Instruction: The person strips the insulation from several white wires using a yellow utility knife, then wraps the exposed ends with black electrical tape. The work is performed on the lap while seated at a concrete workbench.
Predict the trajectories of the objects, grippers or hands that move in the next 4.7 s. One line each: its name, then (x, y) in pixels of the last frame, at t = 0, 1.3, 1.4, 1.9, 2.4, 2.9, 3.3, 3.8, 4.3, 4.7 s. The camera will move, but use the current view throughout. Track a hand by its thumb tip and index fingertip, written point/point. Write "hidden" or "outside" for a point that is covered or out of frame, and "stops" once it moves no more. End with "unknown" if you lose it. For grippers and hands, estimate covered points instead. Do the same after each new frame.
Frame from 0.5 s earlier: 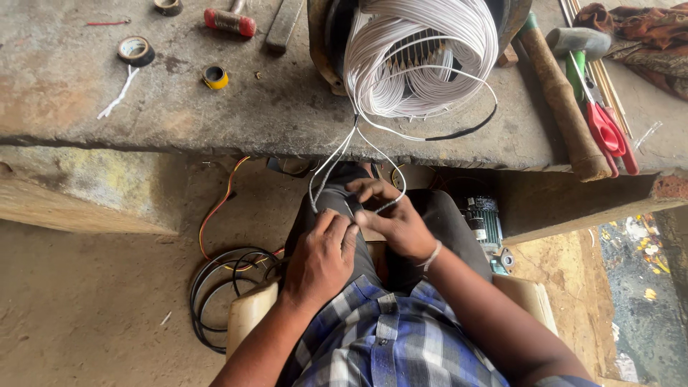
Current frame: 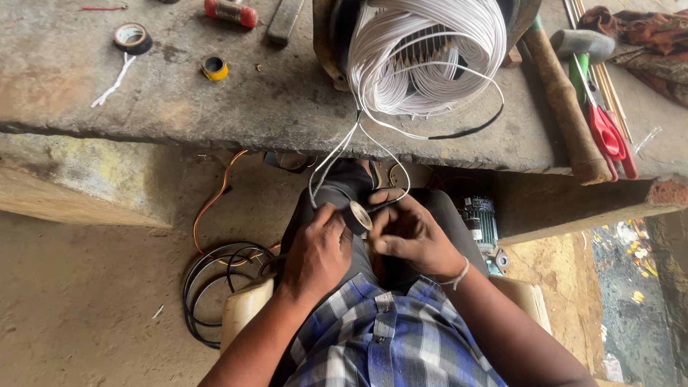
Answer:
black electrical tape roll: (357, 218) (384, 241) (377, 228) (388, 235) (379, 233) (369, 227) (382, 237) (378, 233) (374, 230) (382, 235)
bunch of white lead wires: (327, 174) (342, 184) (344, 188) (340, 183) stops
left hand: (353, 227)/(351, 220) (372, 244)/(372, 234) (378, 247)/(375, 240) (371, 238)/(369, 228) (366, 238)/(362, 234) (367, 247)/(362, 241) (366, 241)/(362, 235) (373, 243)/(366, 237) (372, 244)/(368, 235) (370, 240)/(367, 231)
right hand: (376, 241)/(377, 211) (395, 263)/(391, 230) (384, 246)/(391, 223) (390, 256)/(386, 228) (374, 249)/(370, 230) (374, 244)/(383, 222) (373, 260)/(374, 231) (367, 225)/(372, 210) (385, 251)/(381, 217) (377, 254)/(375, 230)

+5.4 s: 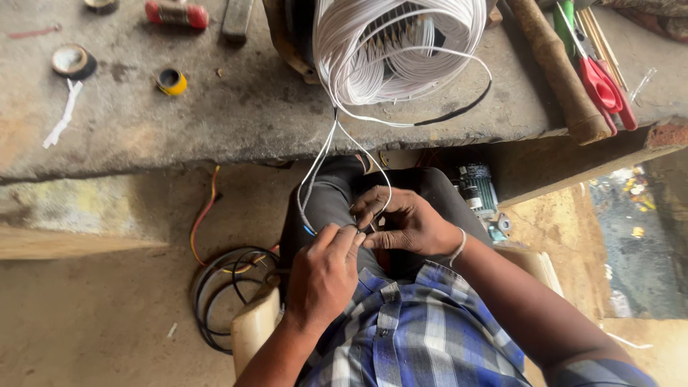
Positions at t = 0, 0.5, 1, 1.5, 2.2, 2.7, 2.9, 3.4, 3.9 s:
black electrical tape roll: (371, 226) (373, 224) (376, 223) (369, 227) (364, 223) (360, 220) (365, 223) (378, 230) (393, 227)
left hand: (362, 235)/(356, 232) (372, 239)/(365, 233) (362, 235)/(358, 225) (358, 232)/(352, 226) (360, 234)/(354, 227) (365, 238)/(359, 232) (356, 236)/(351, 225) (359, 241)/(360, 222) (375, 245)/(370, 229)
right hand: (370, 245)/(365, 225) (363, 220)/(361, 200) (374, 246)/(367, 219) (368, 245)/(359, 223) (358, 225)/(356, 216) (367, 234)/(361, 208) (357, 227)/(354, 216) (388, 237)/(370, 212) (385, 248)/(380, 227)

